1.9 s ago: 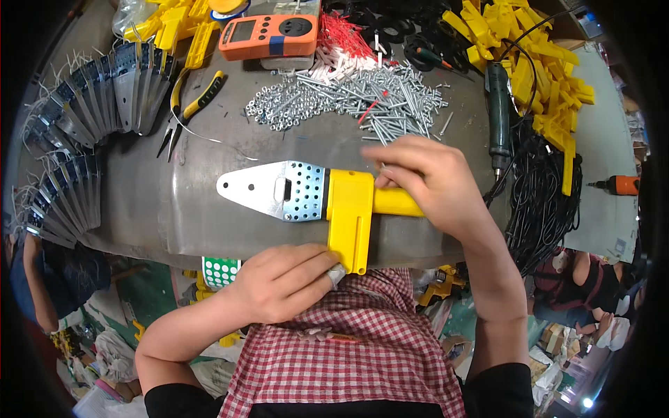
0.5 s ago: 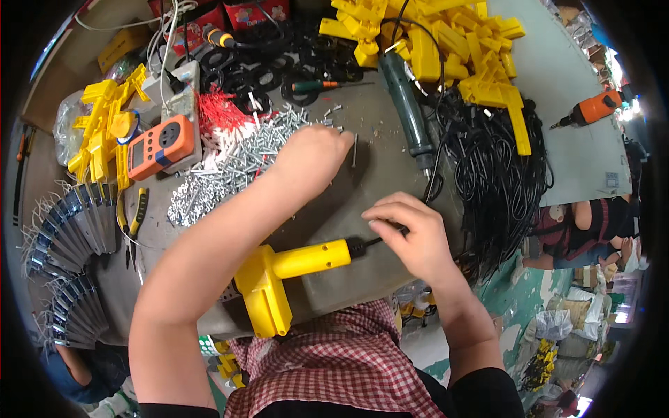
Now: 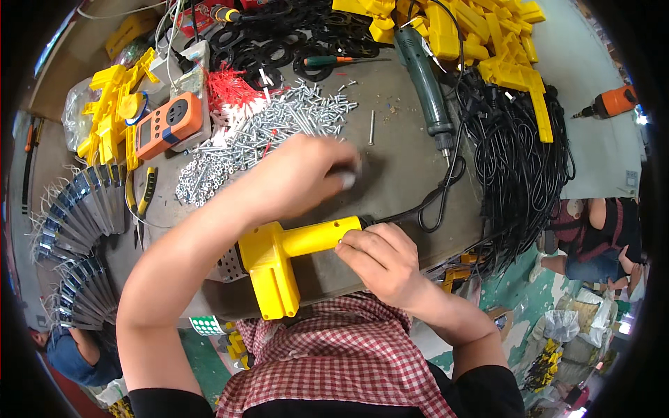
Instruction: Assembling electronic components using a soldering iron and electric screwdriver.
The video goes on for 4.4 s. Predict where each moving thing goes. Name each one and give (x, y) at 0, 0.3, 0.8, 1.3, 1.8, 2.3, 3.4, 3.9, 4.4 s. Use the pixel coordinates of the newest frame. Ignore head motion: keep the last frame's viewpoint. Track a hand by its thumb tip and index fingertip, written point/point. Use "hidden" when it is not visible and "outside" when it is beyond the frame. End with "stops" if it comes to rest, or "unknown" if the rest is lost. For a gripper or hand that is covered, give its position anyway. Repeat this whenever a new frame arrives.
yellow pipe welding iron with metal plate and cord: (268, 251) (268, 251) (268, 251) (268, 251) (253, 257) (250, 255) (260, 261) (273, 263) (317, 237)
dark green electric screwdriver: (425, 89) (425, 89) (425, 89) (425, 89) (425, 89) (425, 89) (425, 89) (425, 89) (421, 75)
long silver screw: (372, 126) (372, 126) (356, 128) (322, 280) (289, 265) (277, 261) hidden hidden hidden
long silver screw: hidden hidden hidden (309, 188) (287, 211) (268, 200) hidden hidden hidden
left hand: (337, 183)/(347, 167) (326, 238)/(336, 218) (310, 220)/(327, 185) (286, 201)/(308, 175) (266, 225)/(284, 201) (261, 212)/(272, 182) (247, 244)/(253, 223) (283, 271)/(254, 205) (313, 251)/(319, 209)
right hand: (352, 263)/(345, 245) (352, 250)/(350, 239) (371, 137)/(362, 122) (341, 286)/(337, 276) (308, 280)/(311, 271) (307, 277)/(300, 263) (298, 255)/(301, 223) (298, 260)/(306, 233) (429, 100)/(436, 83)

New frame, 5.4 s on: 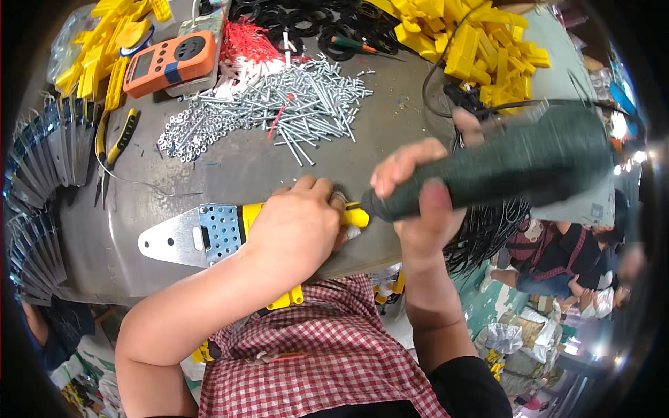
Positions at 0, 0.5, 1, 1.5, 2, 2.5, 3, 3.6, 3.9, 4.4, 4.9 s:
yellow pipe welding iron with metal plate and cord: (270, 225) (265, 222) (266, 216) (267, 215) (287, 189) (286, 189) (287, 184) (305, 195) (302, 195) (317, 200) (301, 197)
dark green electric screwdriver: (491, 167) (476, 209) (461, 219) (470, 226) (512, 222) (528, 199) (492, 271) (400, 314) (378, 342) (327, 374) (315, 377)
left hand: (332, 233)/(335, 203) (334, 227)/(329, 213) (332, 223)/(332, 209) (329, 223)/(332, 210) (357, 198)/(354, 172) (318, 251)/(349, 220) (327, 233)/(334, 230) (278, 221)/(317, 175) (272, 216)/(309, 173) (286, 217)/(320, 174) (281, 224)/(306, 179)
right hand: (428, 188)/(453, 119) (394, 241)/(435, 110) (400, 250)/(438, 131) (407, 269)/(446, 134) (445, 201)/(433, 165) (553, 208)/(545, 133) (502, 306)/(513, 151) (406, 333)/(402, 231) (382, 356)/(409, 249) (355, 370)/(366, 263) (332, 369)/(352, 265)

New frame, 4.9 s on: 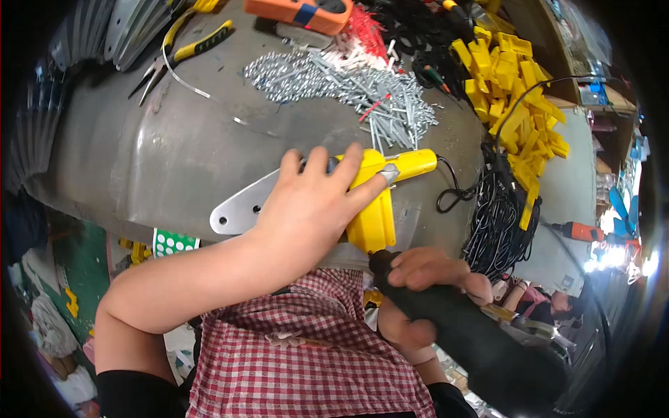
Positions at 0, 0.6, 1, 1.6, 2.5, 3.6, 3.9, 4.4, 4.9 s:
yellow pipe welding iron with metal plate and cord: (361, 188) (352, 243) (352, 240) (345, 232) (351, 229) (353, 231) (353, 231) (351, 231) (356, 231)
dark green electric screwdriver: (470, 329) (538, 241) (525, 220) (491, 242) (467, 234) stops
left hand: (337, 206)/(384, 173) (337, 250)/(379, 238) (336, 251)/(374, 240) (305, 261)/(346, 187) (309, 247)/(347, 170) (224, 111)/(238, 98) (283, 207)/(284, 194) (298, 217)/(296, 209) (305, 220)/(318, 207)
right hand: (419, 346)/(459, 251) (483, 278)/(484, 182) (509, 246)/(485, 153) (522, 240)/(512, 212) (504, 229)/(492, 206) (502, 238)/(484, 197) (505, 236)/(484, 195) (497, 232)/(487, 207) (499, 233)/(489, 210)

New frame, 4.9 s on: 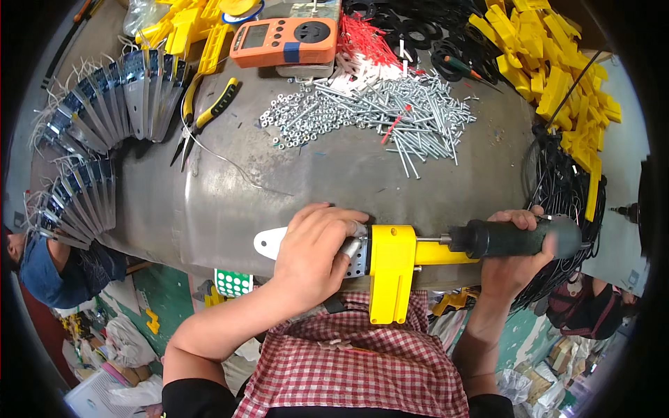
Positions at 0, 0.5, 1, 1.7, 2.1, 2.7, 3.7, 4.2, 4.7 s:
yellow pipe welding iron with metal plate and cord: (391, 252) (390, 244) (383, 241) (387, 241) (387, 241) (384, 241) (374, 238) (257, 180) (175, 169)
dark green electric screwdriver: (514, 239) (515, 233) (512, 257) (508, 260) (508, 259) (507, 261) (571, 235) (577, 166) (577, 166)
long silver screw: (417, 269) (416, 262) (405, 256) hidden hidden hidden hidden hidden hidden
left hand: (344, 245)/(348, 235) (344, 238)/(345, 232) (343, 261)/(346, 197) (266, 157)/(275, 145) (316, 256)/(322, 250) (333, 265)/(334, 258) (331, 263)/(334, 252) (224, 228)/(213, 206) (163, 210)/(158, 199)
right hand: (551, 233)/(539, 207) (555, 231)/(545, 203) (555, 256)/(545, 221) (549, 258)/(539, 219) (549, 256)/(537, 217) (548, 259)/(538, 229) (590, 227)/(573, 214) (540, 164)/(544, 149) (316, 6)/(313, 3)

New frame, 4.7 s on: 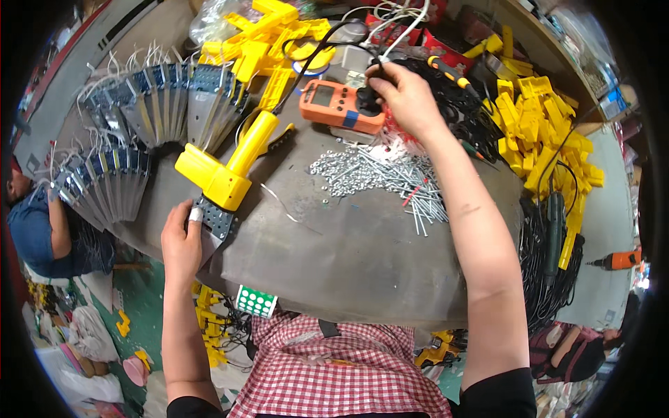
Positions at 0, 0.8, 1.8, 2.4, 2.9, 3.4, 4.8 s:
yellow pipe welding iron with metal plate and cord: (222, 183) (227, 178) (228, 173) (185, 310) hidden hidden hidden
metal heating plate with white wires: hidden hidden hidden hidden hidden (243, 222) (365, 269)
black gasket ring: hidden hidden hidden hidden (488, 155) (409, 263) hidden
left hand: (195, 217)/(191, 205) (270, 310)/(272, 302) (237, 192)/(237, 165) (134, 291)/(126, 274) (186, 286)/(174, 277) (207, 255)/(195, 226) (378, 299)/(392, 240)
right hand: (374, 81)/(370, 77) (283, 304)/(282, 291) (355, 85)/(362, 69) (473, 150)/(477, 144) (495, 141)/(483, 138) (412, 282)/(405, 255) (525, 147)/(532, 144)

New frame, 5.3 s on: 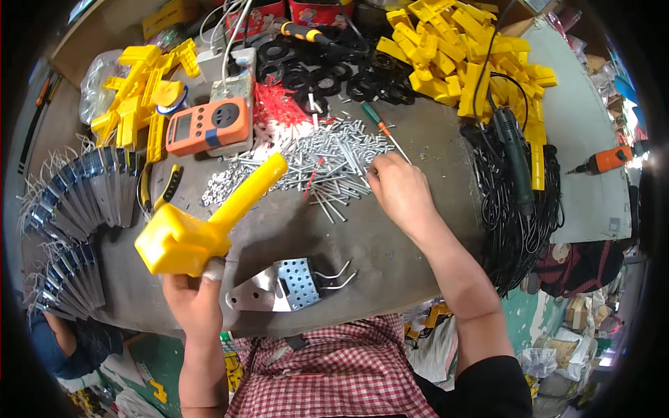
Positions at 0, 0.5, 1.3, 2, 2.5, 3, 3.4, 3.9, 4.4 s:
dark green electric screwdriver: (514, 157) (514, 157) (514, 157) (514, 157) (514, 157) (514, 157) (514, 157) (512, 148) (464, 219)
yellow plastic handle housing: (204, 228) (205, 230) (257, 244) (293, 230) (310, 248) (342, 257) (345, 252) (330, 259) (339, 275)
long silver screw: hidden (379, 160) (269, 240) hidden hidden hidden hidden hidden hidden
long silver screw: hidden hidden hidden (339, 252) (265, 269) hidden hidden hidden hidden
left hand: (215, 263)/(195, 239) (207, 262)/(197, 234) (243, 273)/(235, 232) (290, 271)/(291, 226) (304, 282)/(285, 228) (316, 299)/(308, 249) (321, 297)/(311, 248) (310, 299)/(294, 255) (315, 311)/(305, 265)
right hand: (370, 176)/(378, 173) (382, 167)/(383, 156) (314, 253)/(288, 239) (347, 251)/(339, 214) (374, 256)/(352, 236) (394, 262)/(364, 247) (394, 261)/(362, 245) (516, 167)/(532, 143) (498, 200)/(478, 183)

